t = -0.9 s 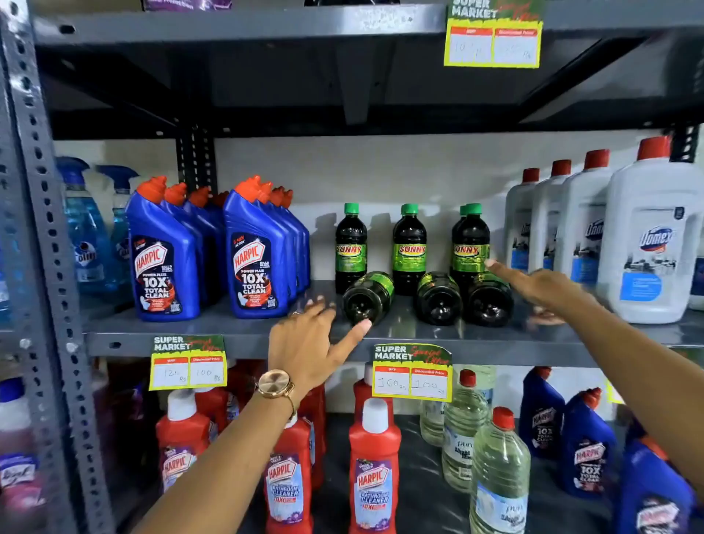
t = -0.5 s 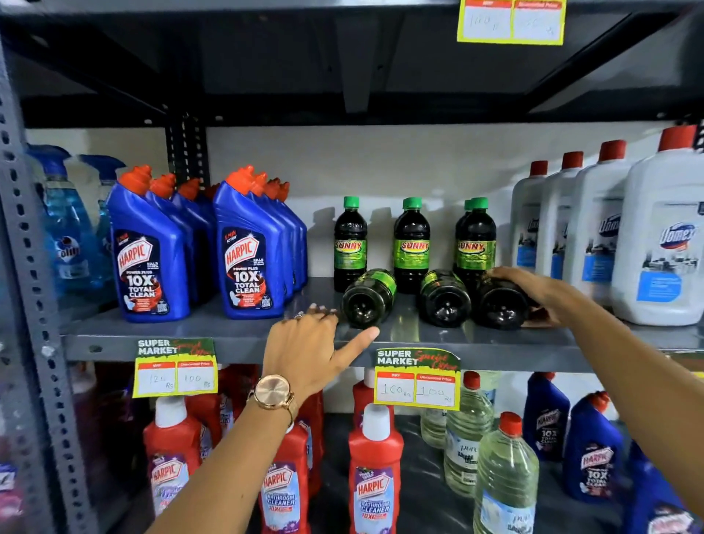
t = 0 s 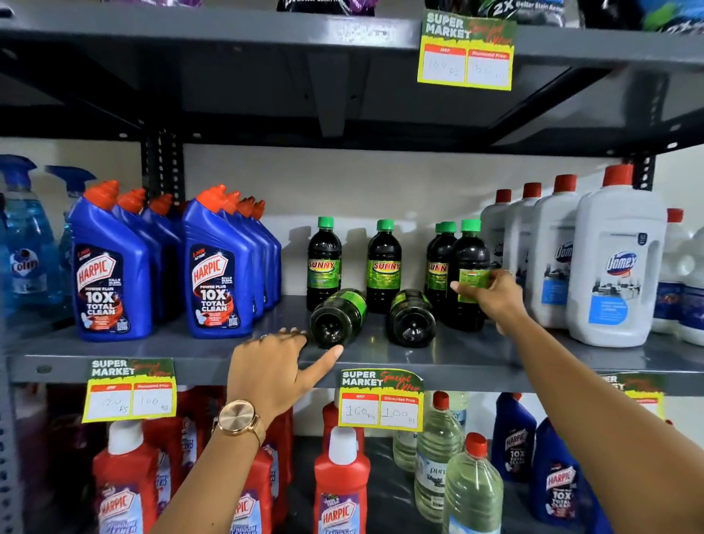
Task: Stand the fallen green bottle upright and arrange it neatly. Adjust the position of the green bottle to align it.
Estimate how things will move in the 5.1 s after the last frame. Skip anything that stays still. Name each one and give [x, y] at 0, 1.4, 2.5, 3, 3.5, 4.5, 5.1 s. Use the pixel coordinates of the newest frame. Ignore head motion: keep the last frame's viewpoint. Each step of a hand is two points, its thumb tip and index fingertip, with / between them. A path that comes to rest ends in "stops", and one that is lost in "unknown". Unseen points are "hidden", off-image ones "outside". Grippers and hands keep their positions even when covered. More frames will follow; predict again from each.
dark Sunny bottle with green cap: [470, 276] [461, 276] [454, 274] stops
dark Sunny bottle with green cap: [410, 317] [410, 317] [410, 320] [401, 274] [399, 272] [393, 273] [393, 271]
left hand: [339, 347]/[298, 366] [336, 345]/[304, 358] [336, 347]/[297, 369] [334, 346]/[296, 369] [335, 345]/[299, 368] [335, 345]/[296, 368] [324, 354]/[295, 344]
right hand: [450, 286]/[470, 281] [439, 305]/[470, 298] [388, 298]/[416, 323] [376, 293]/[415, 286] [374, 299]/[402, 291] [370, 286]/[431, 284] [316, 296]/[342, 321]

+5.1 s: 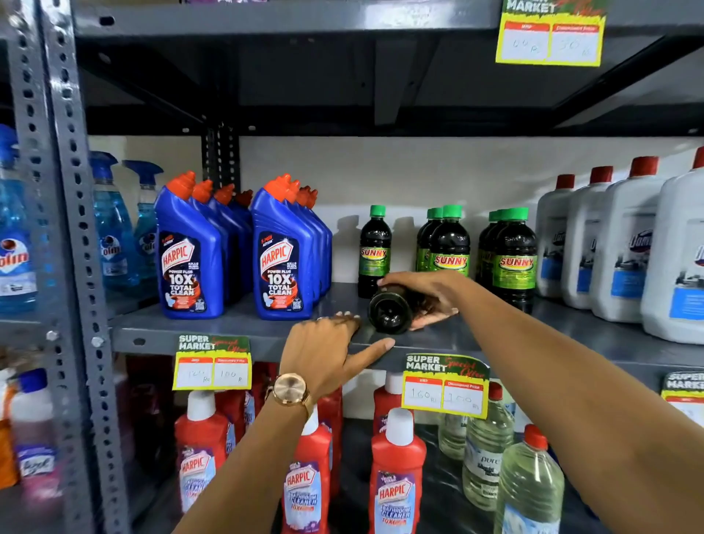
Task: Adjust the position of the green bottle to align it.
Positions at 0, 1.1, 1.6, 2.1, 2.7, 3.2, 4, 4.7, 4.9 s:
dark Sunny bottle with green cap: [397, 306] [378, 259] stops
left hand: [390, 339]/[356, 329] [385, 335]/[355, 331] [386, 335]/[357, 329] [381, 320]/[344, 341] [398, 303]/[374, 284] [400, 300]/[366, 282] [395, 296]/[359, 278] [434, 319]/[397, 291] [469, 310]/[412, 265]
right hand: [374, 284]/[398, 309] [352, 280]/[392, 266] [347, 283]/[391, 269] [379, 246]/[411, 254] [429, 295]/[457, 281] [428, 298]/[453, 278] [431, 295]/[452, 279] [499, 267]/[557, 256] [494, 304]/[530, 290]

